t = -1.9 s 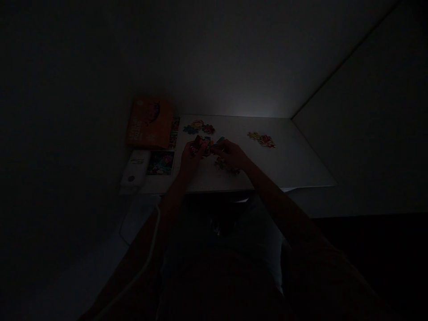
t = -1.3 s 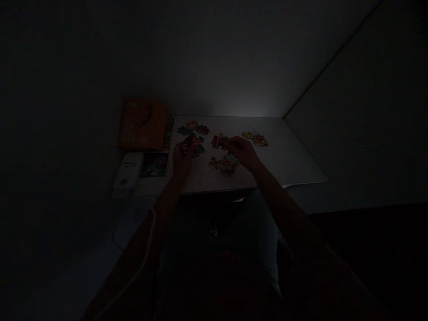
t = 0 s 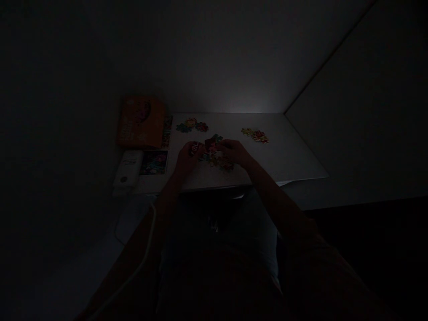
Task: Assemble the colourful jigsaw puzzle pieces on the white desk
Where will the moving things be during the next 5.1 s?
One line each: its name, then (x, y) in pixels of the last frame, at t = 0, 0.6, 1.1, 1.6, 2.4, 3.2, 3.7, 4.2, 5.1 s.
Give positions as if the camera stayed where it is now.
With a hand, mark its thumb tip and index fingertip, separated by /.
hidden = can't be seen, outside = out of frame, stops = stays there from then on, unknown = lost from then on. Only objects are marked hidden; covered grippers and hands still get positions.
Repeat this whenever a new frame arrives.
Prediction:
dark red and green puzzle piece: (213, 142) (233, 143) (233, 148) hidden hidden hidden hidden hidden hidden
maroon puzzle piece with white markings: (195, 148) (190, 148) (190, 147) (210, 151) (226, 149) (223, 150) (223, 149) (256, 117) hidden
orange and red striped puzzle piece: hidden hidden hidden (200, 149) (205, 143) (205, 142) (205, 143) (205, 140) (208, 146)
left hand: (203, 147)/(199, 147) (199, 143)/(194, 146) (195, 142)/(194, 145) (205, 148)/(199, 149) (202, 148)/(200, 146) (201, 147)/(199, 147) (201, 147)/(199, 147) (201, 145)/(198, 147) (204, 150)/(202, 149)
right hand: (212, 146)/(215, 150) (234, 139)/(236, 145) (240, 148)/(238, 145) (207, 152)/(209, 151) (230, 145)/(232, 146) (224, 154)/(228, 149) (221, 153)/(224, 151) (256, 130)/(257, 123) (217, 153)/(217, 151)

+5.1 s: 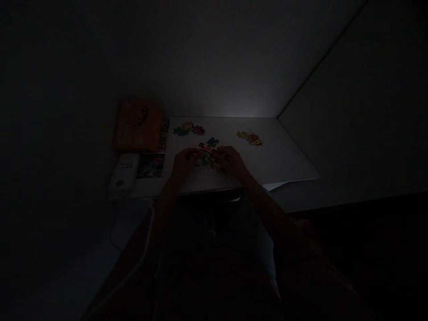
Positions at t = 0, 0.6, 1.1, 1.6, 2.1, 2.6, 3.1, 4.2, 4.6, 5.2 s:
orange and red striped puzzle piece: (206, 149) (244, 133) (253, 138) (253, 138) (253, 138) (253, 138) hidden hidden hidden hidden
dark green puzzle piece: (199, 158) (200, 159) (203, 159) (214, 157) (228, 145) (242, 156) hidden hidden hidden hidden
red and orange puzzle piece: (199, 130) (199, 130) (199, 130) (199, 130) (199, 130) (199, 130) (199, 130) (198, 130) (204, 133) (205, 136)
left hand: (202, 153)/(199, 153) (201, 152)/(199, 153) (200, 151)/(194, 152) (203, 151)/(199, 152) (203, 155)/(199, 153) (202, 154)/(200, 155) (202, 153)/(201, 156) (199, 131)/(195, 130) (206, 135)/(199, 131) (208, 140)/(204, 131)
right hand: (214, 156)/(215, 154) (244, 137)/(244, 145) (210, 157)/(212, 158) (212, 151)/(215, 157) (232, 146)/(231, 151) (238, 155)/(234, 154) (213, 147)/(218, 142) (238, 150)/(241, 152) stops

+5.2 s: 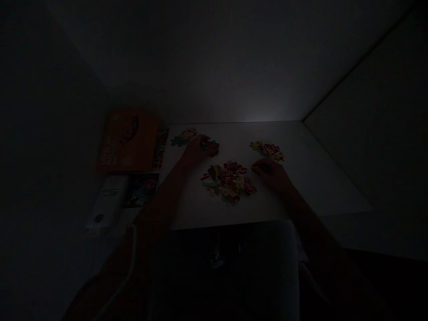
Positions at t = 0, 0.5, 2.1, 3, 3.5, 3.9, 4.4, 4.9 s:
red and orange puzzle piece: (210, 148) (214, 143) (257, 142) (251, 139) (255, 139) (255, 139) hidden hidden
light teal puzzle piece: hidden hidden (222, 143) (218, 143) (229, 149) (229, 163) stops
left hand: (214, 152)/(208, 141) (220, 144)/(215, 146) (222, 141)/(216, 140) (219, 136)/(215, 140) (226, 149)/(222, 148) (201, 127)/(201, 132) (199, 144)/(196, 136) (205, 144)/(205, 135)
right hand: (251, 168)/(253, 167) (233, 150)/(233, 150) (252, 137)/(258, 141) (252, 139)/(254, 139) (233, 152)/(228, 148) (236, 153)/(232, 152) (237, 151)/(235, 152) (236, 151)/(236, 151)

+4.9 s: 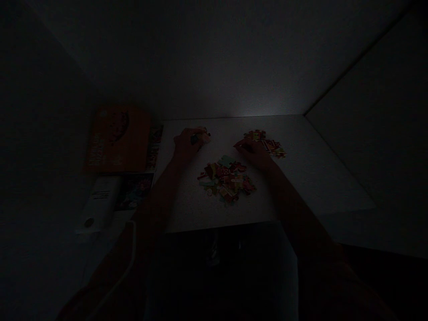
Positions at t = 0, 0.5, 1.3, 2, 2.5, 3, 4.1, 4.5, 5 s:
yellow and orange puzzle piece: (202, 136) (226, 148) (226, 167) hidden hidden hidden hidden hidden hidden
pale green puzzle piece: hidden hidden (226, 142) (224, 164) stops
blue-green puzzle piece: hidden hidden hidden (193, 143) (192, 143) (197, 145) hidden (267, 133) hidden
yellow patterned puzzle piece: hidden (200, 132) (200, 132) (200, 132) (200, 132) (200, 132) (200, 133) (204, 134) (221, 148)
left hand: (202, 141)/(202, 132) (222, 146)/(219, 143) (224, 147)/(219, 142) (202, 144)/(190, 139) (197, 142)/(190, 139) (199, 152)/(191, 141) (205, 134)/(197, 132) (206, 138)/(199, 130) (218, 147)/(213, 147)
right hand: (234, 148)/(235, 148) (231, 146)/(233, 149) (232, 144)/(232, 148) (233, 145)/(239, 150) (233, 147)/(237, 150) (233, 148)/(237, 150) (245, 139)/(248, 140) (237, 146)/(237, 144) (229, 147)/(229, 149)

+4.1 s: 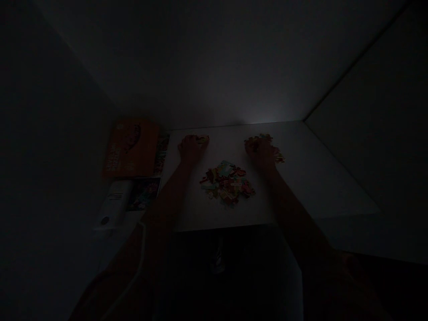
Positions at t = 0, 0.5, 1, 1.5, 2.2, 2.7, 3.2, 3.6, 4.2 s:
yellow patterned puzzle piece: (203, 140) (207, 141) (222, 154) (254, 142) (252, 143) hidden hidden hidden hidden
small heap of yellow and red puzzle pieces: (268, 148) (268, 148) (268, 148) (268, 148) (268, 148) (267, 146) (282, 139) (283, 142) (283, 142)
left hand: (207, 141)/(200, 139) (208, 145)/(202, 138) (219, 153)/(215, 153) (207, 138)/(204, 143) (215, 141)/(213, 143) (216, 145)/(214, 146) (213, 144)/(213, 145) (233, 167)/(238, 162) (212, 167)/(198, 152)
right hand: (245, 145)/(248, 146) (237, 152)/(237, 150) (229, 153)/(229, 155) (255, 138)/(262, 140) (247, 142)/(252, 142) (245, 149)/(241, 145) (266, 147)/(261, 141) (233, 195)/(231, 173) (240, 190)/(239, 171)

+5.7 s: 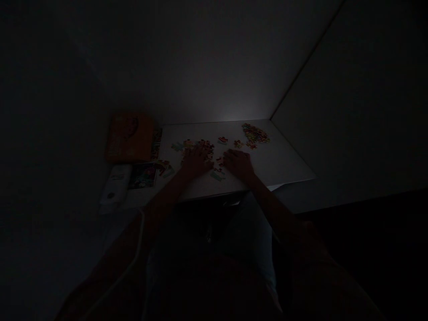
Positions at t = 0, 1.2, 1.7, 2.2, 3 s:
left hand: (211, 163)/(210, 148) (221, 166)/(215, 148) (204, 160)/(197, 147) (198, 159)/(187, 146) (203, 161)/(197, 154)

